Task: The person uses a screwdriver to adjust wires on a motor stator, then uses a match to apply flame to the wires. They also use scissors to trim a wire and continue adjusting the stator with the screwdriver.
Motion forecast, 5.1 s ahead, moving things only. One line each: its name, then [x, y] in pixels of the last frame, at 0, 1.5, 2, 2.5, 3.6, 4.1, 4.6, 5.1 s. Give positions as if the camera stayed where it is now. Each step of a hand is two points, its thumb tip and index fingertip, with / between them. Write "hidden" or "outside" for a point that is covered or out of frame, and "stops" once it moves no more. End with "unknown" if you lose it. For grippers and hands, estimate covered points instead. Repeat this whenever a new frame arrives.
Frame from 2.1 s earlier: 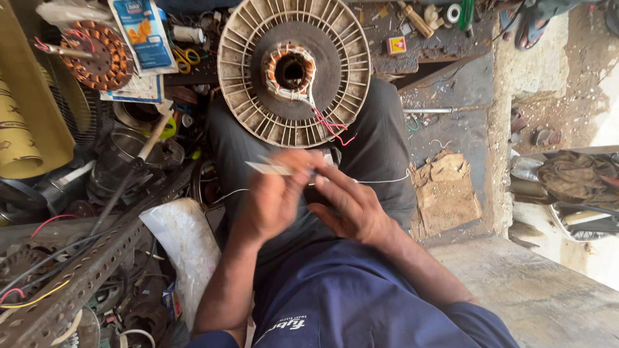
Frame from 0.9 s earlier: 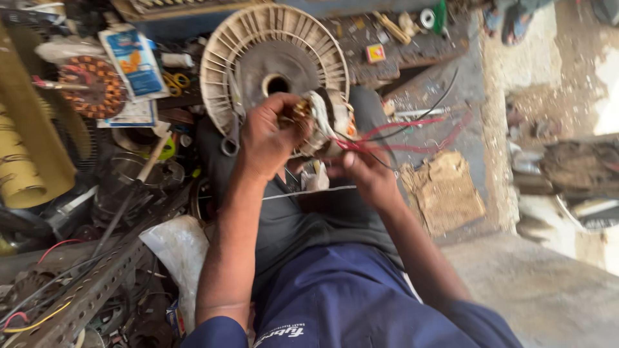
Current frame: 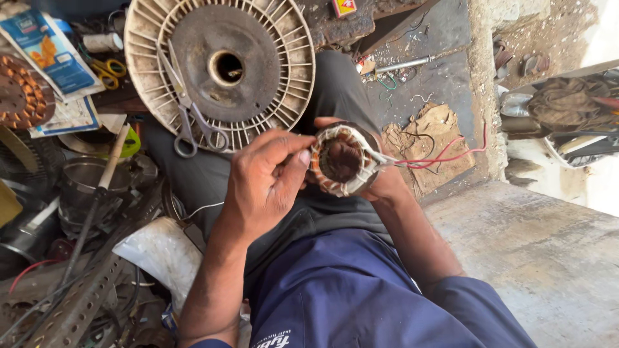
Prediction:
copper-wound motor stator with red and black leads: [343, 159] [380, 151] [378, 142] [377, 142] [381, 139] [380, 134] [381, 132] [388, 130]
blue-handled screwdriver: hidden hidden hidden hidden [321, 149] [359, 167] [300, 135] [300, 145]
right hand: [341, 150]/[320, 122] [385, 145]/[361, 126] [367, 143]/[352, 123] [362, 146]/[350, 123] [366, 141]/[351, 122] [367, 142]/[351, 121] [373, 138]/[352, 122] [373, 136]/[351, 124]

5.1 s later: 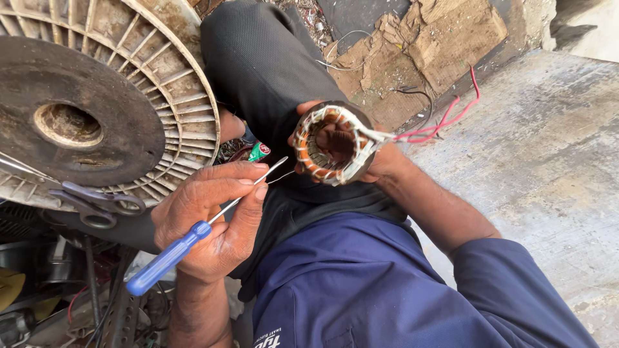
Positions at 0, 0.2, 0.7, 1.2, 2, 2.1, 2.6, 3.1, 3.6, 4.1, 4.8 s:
copper-wound motor stator with red and black leads: [335, 143] [332, 147] [331, 150] [329, 147] [329, 140] [327, 137] [327, 141] [311, 151] [311, 149] [322, 147] [329, 155]
blue-handled screwdriver: [200, 231] [225, 213] [281, 207] [244, 193] [266, 210] [269, 212] [247, 190] [260, 211] [189, 234] [205, 219] [204, 216]
left hand: [264, 181]/[246, 181] [283, 172]/[266, 171] [303, 167]/[305, 157] [288, 164]/[282, 162] [293, 160]/[288, 165] [296, 158]/[293, 163] [287, 158]/[283, 158] [283, 176]/[287, 174] [249, 206]/[239, 205] [254, 194]/[242, 196] [265, 175]/[247, 173]
right hand: [333, 127]/[304, 110] [327, 135]/[304, 112] [331, 137]/[307, 111] [328, 143]/[303, 113] [333, 123]/[303, 107] [333, 120]/[304, 105] [326, 123]/[304, 107] [303, 148]/[294, 127] [311, 139]/[297, 121] [345, 137]/[319, 113] [326, 145]/[305, 119]

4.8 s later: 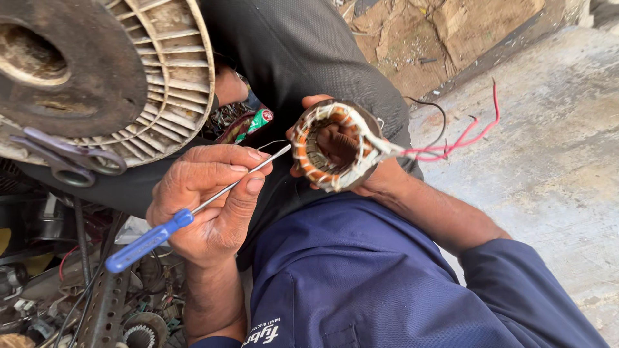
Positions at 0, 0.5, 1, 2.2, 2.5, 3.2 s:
copper-wound motor stator with red and black leads: [335, 145] [345, 149] [327, 154] [326, 153] [322, 156] [294, 153]
blue-handled screwdriver: [184, 218] [209, 203] [239, 217] [257, 210] [272, 215] [267, 234]
left hand: [258, 171]/[237, 167] [286, 168]/[265, 158] [297, 162]/[275, 166] [294, 170]/[288, 166] [292, 168]/[289, 166] [286, 203]/[258, 164]
right hand: [333, 135]/[310, 102] [326, 137]/[306, 109] [338, 146]/[307, 104] [323, 147]/[304, 108] [325, 152]/[302, 111] [301, 149]/[292, 137]

